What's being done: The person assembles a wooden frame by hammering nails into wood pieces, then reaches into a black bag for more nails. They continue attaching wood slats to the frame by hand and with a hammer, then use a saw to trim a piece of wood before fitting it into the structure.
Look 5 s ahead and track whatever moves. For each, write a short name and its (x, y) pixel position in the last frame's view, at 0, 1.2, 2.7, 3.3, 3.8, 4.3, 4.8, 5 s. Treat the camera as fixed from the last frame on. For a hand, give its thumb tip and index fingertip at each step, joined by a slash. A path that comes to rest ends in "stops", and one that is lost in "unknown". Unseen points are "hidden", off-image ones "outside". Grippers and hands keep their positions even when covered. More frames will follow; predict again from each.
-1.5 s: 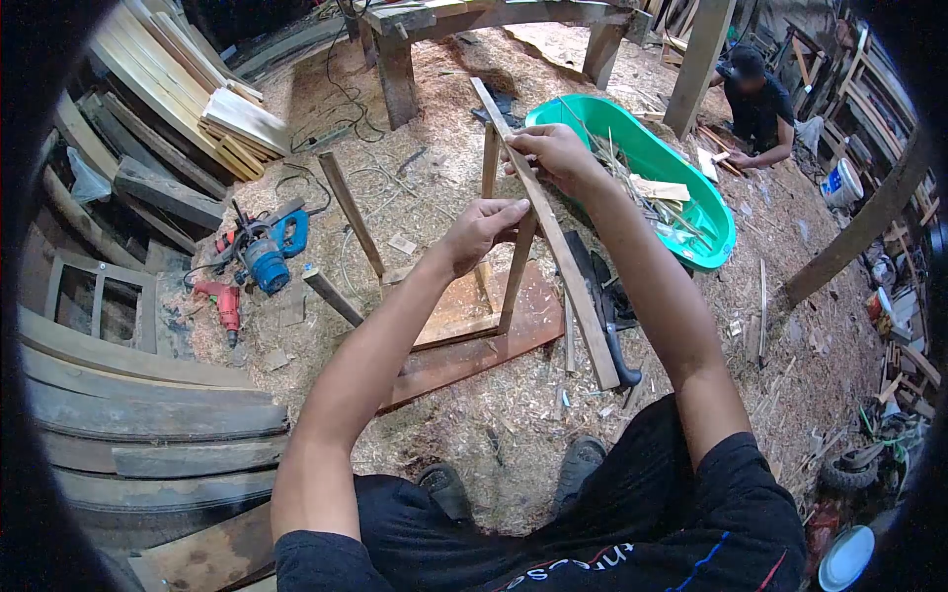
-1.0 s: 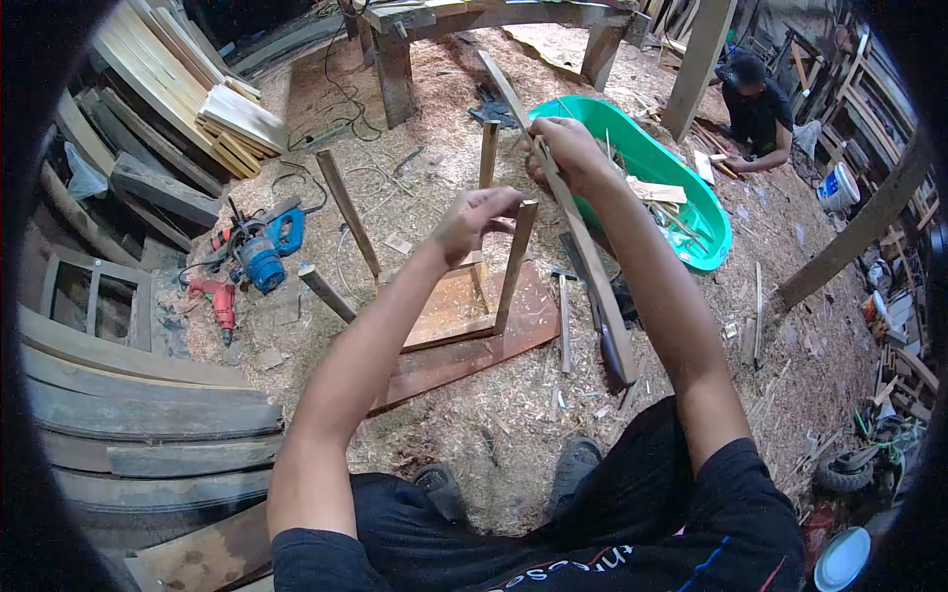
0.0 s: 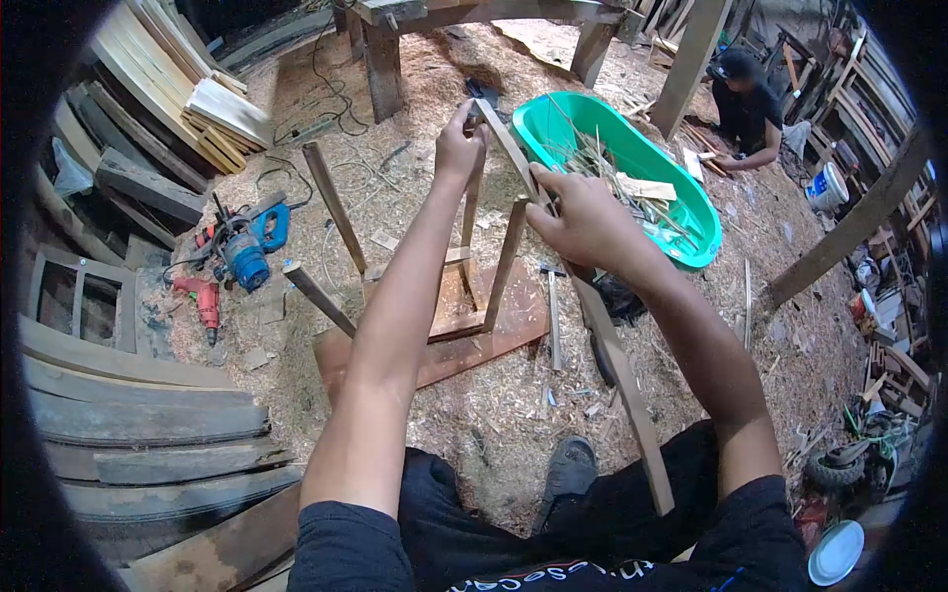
long thin wooden slat: (584, 289) (580, 297) (456, 242) (406, 290) (353, 320) (322, 341) (311, 342) (301, 347)
left hand: (481, 127)/(472, 102) (476, 126)/(474, 102) (371, 111)/(382, 129) (303, 140)/(320, 157) (288, 170)/(304, 183) (288, 163)/(304, 169) (284, 170)/(297, 179) (286, 170)/(299, 182)
right hand: (539, 210)/(549, 203) (527, 195)/(529, 213) (389, 137)/(382, 155) (346, 183)/(352, 198) (295, 205)/(302, 222) (280, 226)/(293, 249) (278, 227)/(293, 252) (286, 230)/(300, 255)

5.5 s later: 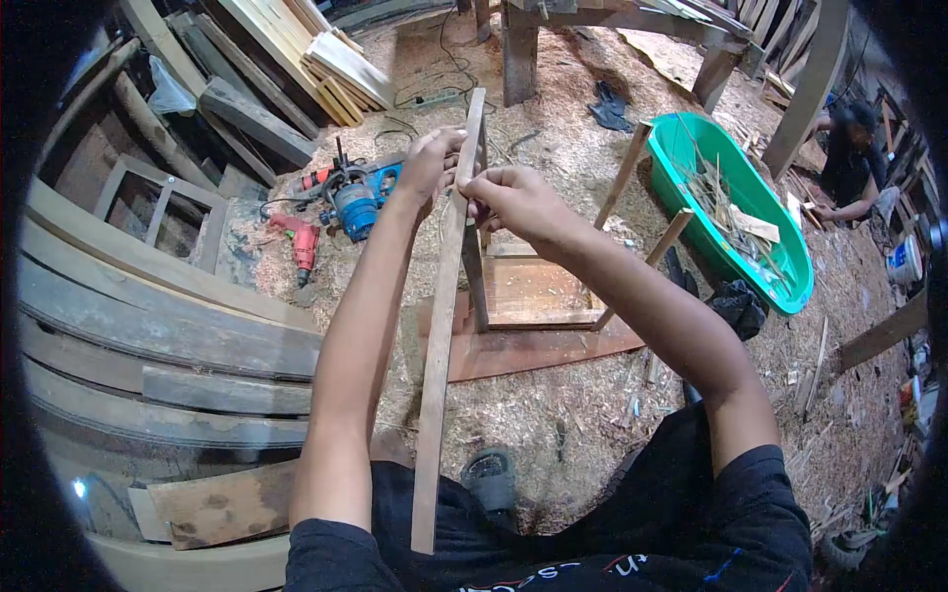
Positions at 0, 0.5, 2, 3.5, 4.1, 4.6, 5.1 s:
long thin wooden slat: (441, 311) (459, 316) (561, 173) (565, 357) (566, 352) (569, 354) (572, 360)
black plastic bag: (738, 308) (738, 308) (738, 308) (738, 308) (738, 308) (738, 308) (713, 339)
left hand: (458, 131)/(469, 136) (464, 120)/(465, 107) (523, 80)/(534, 78) (495, 326)/(490, 320) (494, 337)/(483, 346) (599, 362)/(592, 357) (707, 336)/(703, 317)
right hand: (463, 185)/(464, 209) (464, 193)/(461, 210) (570, 110)/(552, 131) (555, 341)/(566, 339) (564, 342)/(573, 331) (698, 327)/(699, 316) (701, 368)/(702, 362)

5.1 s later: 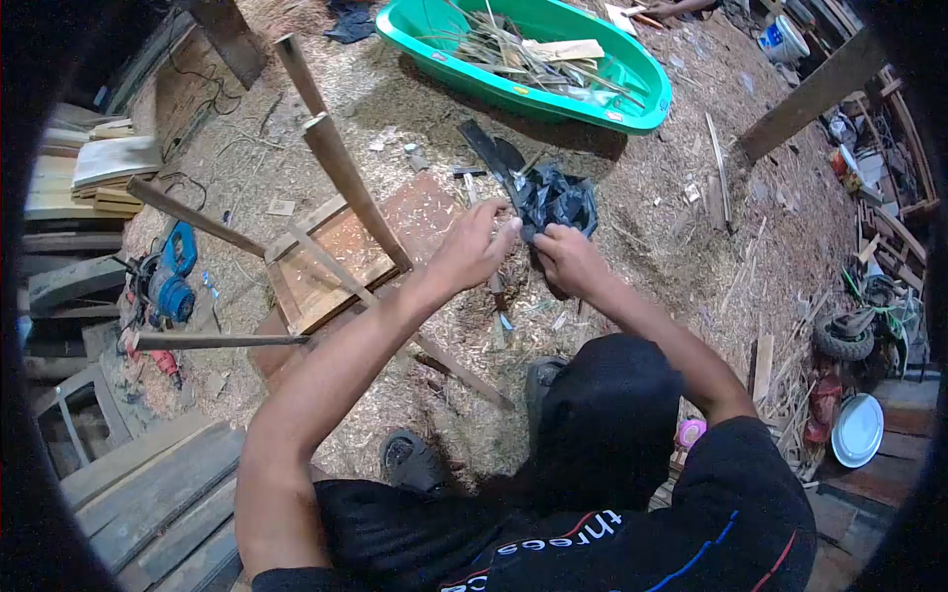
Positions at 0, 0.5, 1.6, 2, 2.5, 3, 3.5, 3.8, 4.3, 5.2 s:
black plastic bag: (555, 203) (555, 237) (555, 236) (554, 240) (565, 232) (563, 231) (575, 232) (564, 236) (559, 242) (581, 182)
left hand: (516, 224)/(504, 199) (519, 207)/(530, 204) (520, 201)/(518, 179) (520, 211)/(516, 190) (524, 208)/(525, 187) (515, 208)/(516, 187) (567, 225)/(574, 212) (537, 248)/(545, 210) (535, 242)/(539, 223) (518, 143)/(518, 139)
right hand: (544, 254)/(542, 247) (580, 237)/(589, 216) (562, 236)/(557, 214) (560, 236)/(557, 219) (568, 212)/(570, 203) (573, 211)/(574, 202) (581, 210)/(576, 202) (575, 228)/(573, 206) (573, 227)/(562, 221) (639, 93)/(643, 104)

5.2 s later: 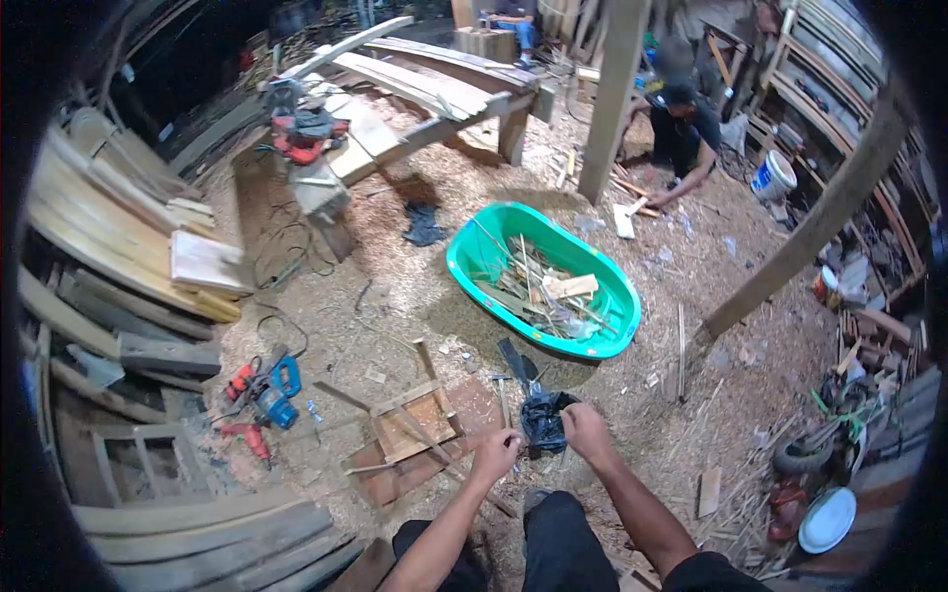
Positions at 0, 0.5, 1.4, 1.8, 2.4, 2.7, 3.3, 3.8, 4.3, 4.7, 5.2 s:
left hand: (519, 439)/(520, 433) (310, 532)/(314, 525) unknown
right hand: (564, 414)/(568, 413) (499, 464)/(514, 453) unknown

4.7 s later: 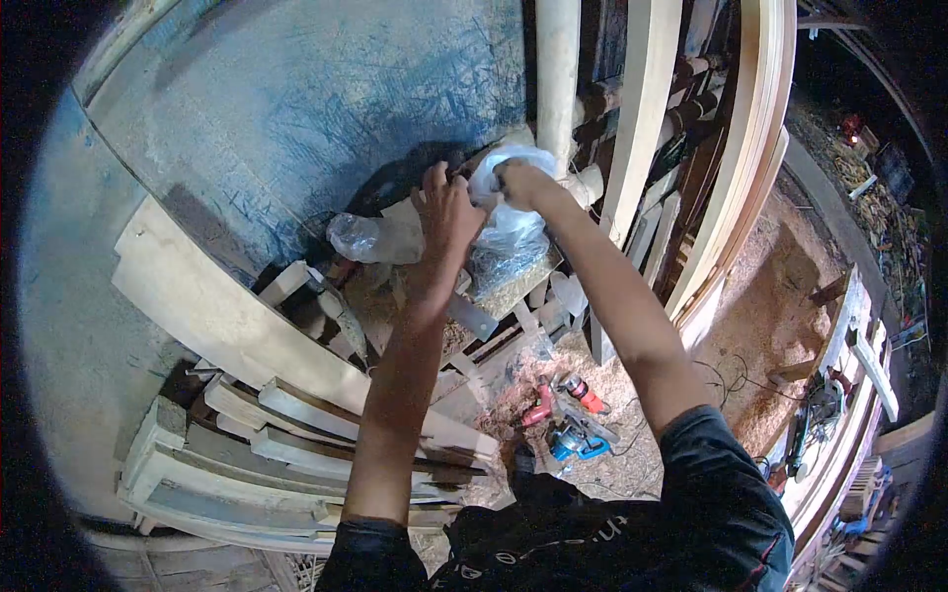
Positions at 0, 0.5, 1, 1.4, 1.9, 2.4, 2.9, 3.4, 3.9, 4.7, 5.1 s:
white translucent plastic bag: (512, 192) (512, 182) (521, 180) (488, 320) (521, 546) (549, 586) (623, 555) (718, 545) (736, 566) (781, 568) (787, 577)
left hand: (483, 190)/(460, 181) (477, 163)/(466, 165) (458, 180)/(471, 162) (410, 303)/(436, 264) (493, 529)/(505, 522) (553, 583)/(567, 574) (647, 541)/(651, 542) (739, 527)/(741, 529) (767, 550)/(765, 554) (803, 552)/(798, 556) (803, 562)/(802, 562)
right hand: (505, 190)/(496, 177) (508, 186)/(497, 152) (519, 211)/(503, 162) (485, 375)/(475, 297) (532, 552)/(550, 535) (519, 584)/(541, 561) (610, 551)/(624, 530) (718, 558)/(724, 552) (733, 578)/(743, 569) (771, 580)/(775, 580) (781, 588)/(784, 587)

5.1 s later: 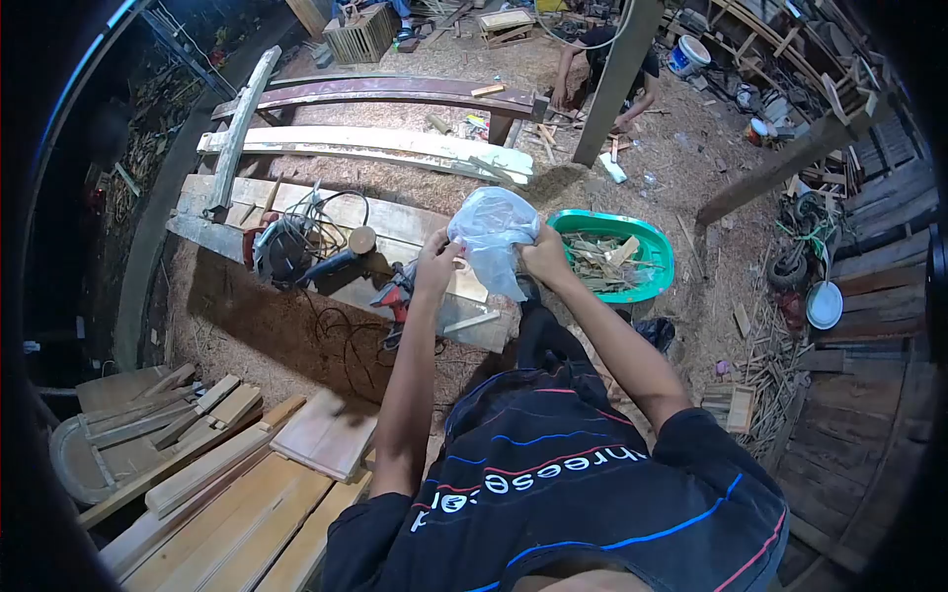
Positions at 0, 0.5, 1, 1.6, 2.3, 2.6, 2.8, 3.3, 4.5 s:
white translucent plastic bag: (493, 237) (508, 104) (512, 75) (518, 81) stops
left hand: (459, 239)/(460, 230) (485, 98)/(488, 98) (495, 72)/(494, 73) (499, 82)/(496, 82) (539, 241)/(541, 239) (595, 304)/(595, 302) (625, 331)/(625, 330) (702, 327)/(699, 327) (774, 297)/(772, 296)
right hand: (515, 240)/(512, 227) (520, 106)/(527, 105) (524, 82)/(526, 80) (530, 91)/(545, 76) (609, 254)/(603, 258) (646, 352)/(641, 358) (661, 394)/(658, 394) (710, 382)/(707, 381) (777, 363)/(772, 366)

